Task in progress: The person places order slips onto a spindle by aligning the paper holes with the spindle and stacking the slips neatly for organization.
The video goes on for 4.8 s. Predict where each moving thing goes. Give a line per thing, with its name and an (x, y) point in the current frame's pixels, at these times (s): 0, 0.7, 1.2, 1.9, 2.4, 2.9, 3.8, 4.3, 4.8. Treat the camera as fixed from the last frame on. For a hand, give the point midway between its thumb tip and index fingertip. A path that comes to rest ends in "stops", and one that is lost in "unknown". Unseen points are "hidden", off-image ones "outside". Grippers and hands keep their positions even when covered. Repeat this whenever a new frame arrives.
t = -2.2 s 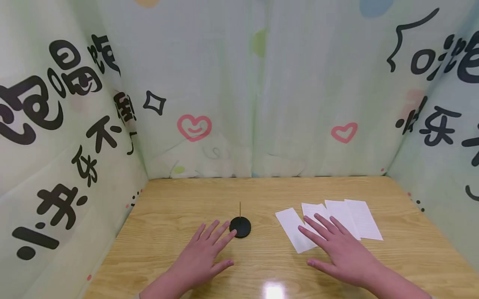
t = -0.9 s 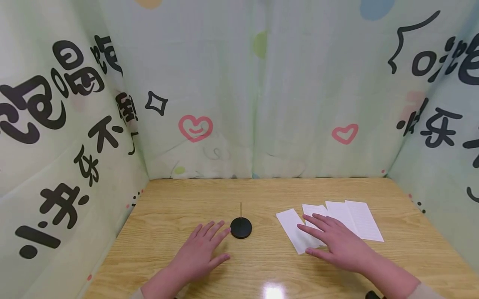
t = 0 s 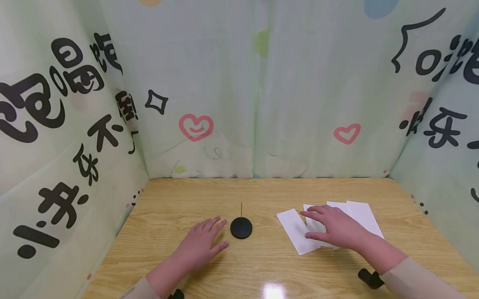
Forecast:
left hand: (234, 229) (237, 227) (239, 227) (241, 224) (243, 224) stops
right hand: (308, 223) (314, 214) (321, 210) (324, 212) (321, 212) (320, 213) (324, 208) (328, 201) (330, 196)

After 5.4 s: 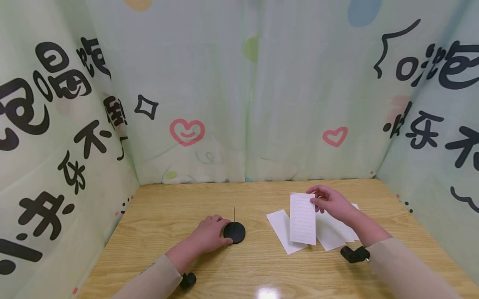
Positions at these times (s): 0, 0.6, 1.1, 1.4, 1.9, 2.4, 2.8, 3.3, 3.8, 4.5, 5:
white lined order slip: (302, 218) (290, 220) (281, 223) (275, 224) (266, 227) (260, 227) (256, 228) (251, 229) (249, 228) (245, 226) (243, 224)
left hand: (238, 229) (238, 230) (238, 230) (238, 230) (238, 229) (239, 228) (238, 228) (235, 228) (235, 216) (241, 203) (243, 203)
right hand: (313, 196) (299, 197) (290, 199) (283, 200) (274, 201) (269, 201) (264, 201) (260, 202) (258, 202) (254, 199) (252, 200)

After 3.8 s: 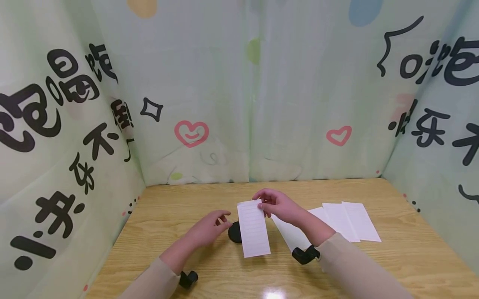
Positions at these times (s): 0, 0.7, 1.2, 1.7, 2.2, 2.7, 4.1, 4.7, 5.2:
white lined order slip: (253, 228) (249, 225) (247, 223) (245, 224) (243, 226) (248, 226) (247, 238) (248, 247) (248, 251)
left hand: (239, 216) (245, 203) (246, 203) (246, 204) (243, 204) (243, 205) (242, 216) (242, 225) (242, 229)
right hand: (262, 202) (257, 199) (256, 199) (255, 201) (254, 202) (252, 202) (254, 211) (253, 221) (254, 225)

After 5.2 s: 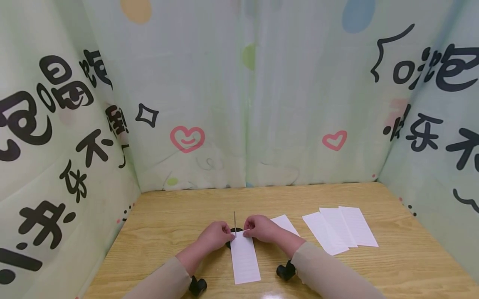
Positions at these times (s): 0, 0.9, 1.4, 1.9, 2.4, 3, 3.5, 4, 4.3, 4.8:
white lined order slip: (285, 226) (285, 226) (285, 226) (285, 226) (285, 226) (280, 231) (281, 232) (275, 231) stops
right hand: (251, 231) (265, 222) (285, 217) (288, 218) (288, 219) (289, 221) (289, 221) (288, 214) (288, 213) (287, 209)

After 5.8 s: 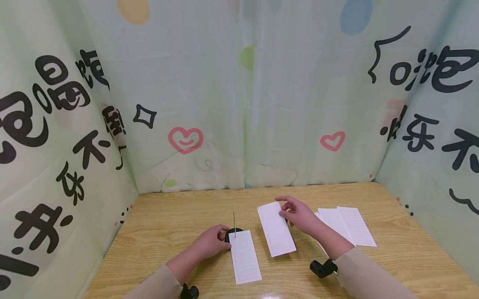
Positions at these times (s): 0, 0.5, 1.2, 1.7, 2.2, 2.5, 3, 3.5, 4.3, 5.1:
white lined order slip: (276, 228) (272, 226) (260, 228) (253, 230) (250, 231) (249, 232) (247, 232) (245, 233) stops
left hand: (238, 236) (237, 236) (238, 236) (237, 235) (233, 225) (230, 214) (238, 209) (242, 209) (240, 210) (238, 211)
right hand: (283, 204) (279, 202) (267, 202) (261, 203) (258, 205) (257, 205) (255, 206) (255, 207) stops

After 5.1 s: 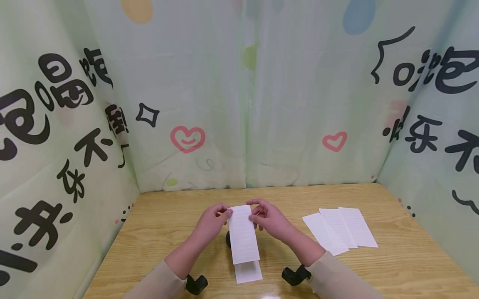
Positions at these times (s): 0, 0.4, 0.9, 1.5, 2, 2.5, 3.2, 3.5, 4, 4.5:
white lined order slip: (243, 234) (244, 235) (245, 238) (245, 243) (245, 248) (245, 252) (245, 257) stops
left hand: (239, 210) (239, 211) (240, 215) (240, 218) (239, 222) (240, 227) (240, 232) stops
right hand: (254, 209) (254, 210) (255, 214) (255, 216) (255, 222) (255, 227) (255, 233) (255, 233) (255, 233) (266, 229)

